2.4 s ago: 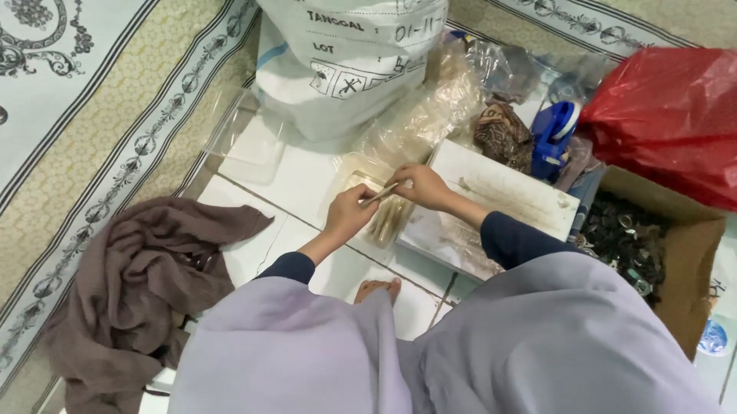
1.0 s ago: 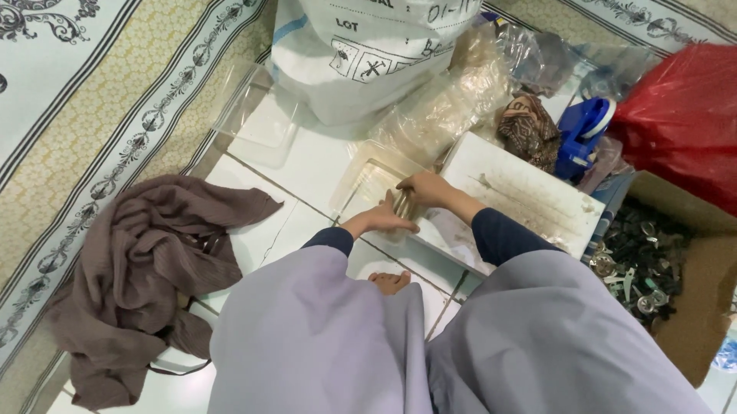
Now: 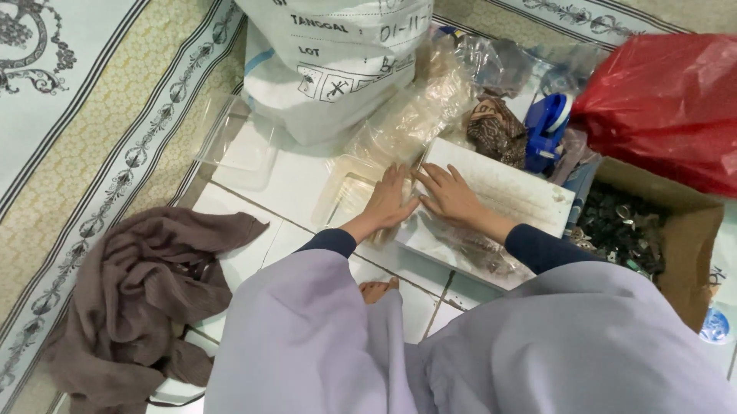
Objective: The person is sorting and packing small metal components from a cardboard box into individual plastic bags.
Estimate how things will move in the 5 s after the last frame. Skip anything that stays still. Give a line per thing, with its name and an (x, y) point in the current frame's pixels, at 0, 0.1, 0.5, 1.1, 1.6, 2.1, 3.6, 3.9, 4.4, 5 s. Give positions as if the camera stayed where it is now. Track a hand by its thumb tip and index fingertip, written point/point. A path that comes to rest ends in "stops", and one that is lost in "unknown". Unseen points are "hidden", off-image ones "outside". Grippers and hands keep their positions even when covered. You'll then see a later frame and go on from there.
round silver metal piece: hidden hidden hidden hidden hidden (573, 277) (511, 196) (509, 203) (519, 199) (520, 198)
left hand: (420, 199)/(405, 165) (434, 191)/(425, 156) (509, 204)/(510, 169) (596, 263)/(616, 238) (545, 297)/(571, 274) (555, 287)/(578, 271) (501, 198)/(504, 196) (506, 222)/(510, 204) (502, 223)/(511, 201) (594, 252)/(629, 225)
right hand: (419, 197)/(413, 172) (437, 197)/(433, 170) (519, 221)/(523, 183) (606, 288)/(618, 247) (590, 312)/(595, 288) (569, 282)/(569, 270) (523, 202)/(520, 200) (513, 217)/(511, 210) (520, 225)/(517, 205) (594, 245)/(620, 230)

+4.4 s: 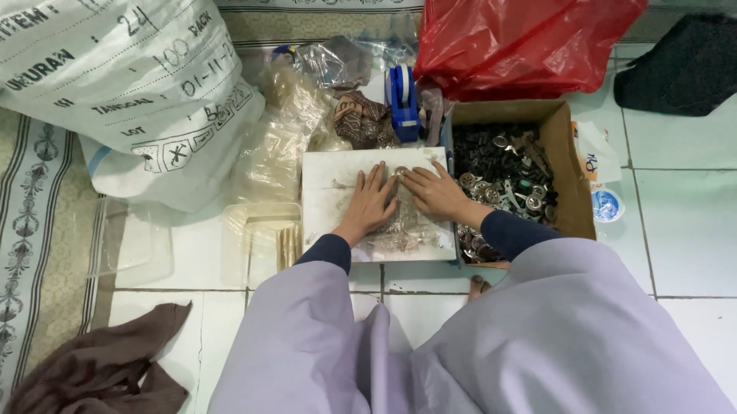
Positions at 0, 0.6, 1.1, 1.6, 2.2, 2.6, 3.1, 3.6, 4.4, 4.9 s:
round silver metal piece: hidden hidden hidden hidden (489, 192) (482, 180) (381, 168) stops
left hand: (397, 200)/(398, 176) (480, 190)/(493, 154) (472, 231)/(469, 201) (461, 219)/(460, 214) (484, 208)/(485, 184) (480, 183)/(484, 176) (376, 172)/(381, 167) (387, 194)/(389, 178) (485, 210)/(496, 180) (462, 238)/(477, 209)
right hand: (412, 195)/(401, 179) (486, 181)/(502, 159) (485, 241)/(476, 204) (485, 228)/(478, 212) (490, 198)/(490, 193) (480, 184)/(480, 179) (412, 201)/(398, 176) (397, 205)/(395, 176) (487, 201)/(492, 165) (485, 243)/(487, 206)

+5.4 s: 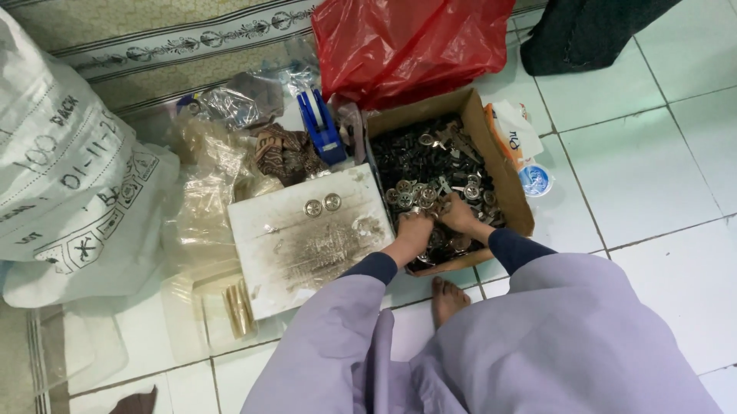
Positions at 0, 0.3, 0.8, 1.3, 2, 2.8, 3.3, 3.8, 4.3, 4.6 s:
round silver metal piece: hidden (428, 199) (411, 190) (305, 202) (296, 216) stops
round silver metal piece: hidden hidden hidden hidden hidden hidden hidden hidden (430, 204) (396, 186)
left hand: (425, 230)/(427, 221) (426, 221)/(420, 195) (408, 189)/(408, 185) (306, 204)/(307, 199) (312, 229)/(304, 215) (397, 205)/(391, 178) (429, 253)/(422, 219) (420, 243)/(422, 238) (430, 213)/(426, 194) (393, 195)/(395, 182)
right hand: (437, 217)/(444, 199) (427, 212)/(429, 199) (418, 188)/(412, 183) (345, 229)/(322, 201) (324, 242)/(321, 213) (403, 206)/(399, 164) (439, 252)/(433, 210) (446, 242)/(444, 232) (434, 210)/(430, 194) (400, 188)/(397, 181)

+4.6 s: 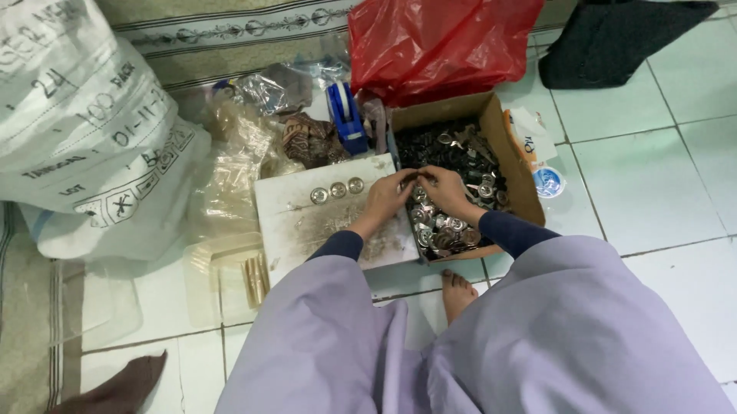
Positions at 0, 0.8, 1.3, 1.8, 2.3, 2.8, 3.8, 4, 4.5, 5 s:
round silver metal piece: (416, 176) (359, 202) stops
round silver metal piece: hidden hidden hidden hidden hidden hidden hidden (445, 205) (411, 176) (335, 209)
left hand: (413, 183)/(416, 171) (340, 217)/(339, 187) (355, 218)/(345, 188) (353, 216)/(346, 187) (395, 182)/(380, 151) (443, 234)/(436, 200) (442, 239)/(439, 214) (442, 213)/(439, 203) (407, 175)/(411, 169) (337, 216)/(341, 208)
right hand: (420, 178)/(417, 171) (367, 201)/(357, 196) (363, 203)/(354, 188) (360, 201)/(352, 185) (398, 169)/(400, 157) (455, 231)/(453, 205) (454, 220)/(454, 219) (452, 204)/(448, 203) (419, 176)/(415, 171) (359, 232)/(346, 208)

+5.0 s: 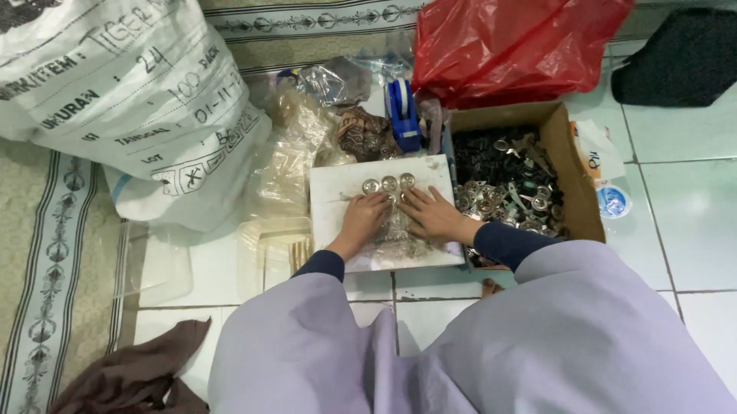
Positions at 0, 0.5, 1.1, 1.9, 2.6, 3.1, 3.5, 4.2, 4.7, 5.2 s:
round silver metal piece: hidden hidden hidden hidden (498, 223) (463, 181) (376, 200) (372, 201) stops
left hand: (385, 209)/(390, 202) (386, 198)/(390, 183) (396, 195)/(393, 175) (484, 248)/(484, 217) (488, 232)/(484, 228) (458, 182)/(461, 174) (377, 200)/(377, 192) (374, 206)/(375, 190) (390, 190)/(389, 172) (491, 215)/(496, 194)
right hand: (405, 228)/(395, 202) (405, 207)/(398, 190) (418, 203)/(408, 181) (496, 258)/(494, 221) (505, 223)/(500, 222) (470, 180)/(465, 174) (405, 212)/(399, 188) (395, 207)/(386, 192) (403, 187)/(398, 166) (501, 205)/(506, 182)

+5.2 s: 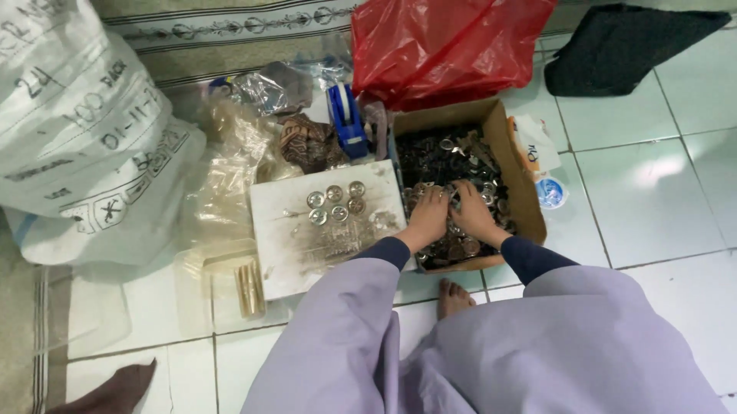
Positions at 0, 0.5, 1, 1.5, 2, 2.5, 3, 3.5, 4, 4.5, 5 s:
round silver metal piece: hidden hidden (449, 216) (449, 204) (431, 196) (367, 193) (358, 230) stops
left hand: (442, 216)/(445, 194) (431, 243)/(439, 215) (445, 219)/(444, 216) (446, 208)/(449, 203) (430, 201)/(430, 188) (369, 199)/(368, 181) (336, 224)/(331, 200) (347, 218)/(335, 193) (345, 212)/(341, 188) stops
right hand: (450, 205)/(453, 181) (451, 244)/(446, 209) (454, 224)/(450, 217) (459, 207)/(454, 205) (440, 202)/(436, 192) (373, 196)/(371, 189) (369, 241)/(365, 230) (359, 225)/(352, 207) (365, 217)/(354, 198) (360, 229)/(352, 197) (359, 225)/(355, 206)

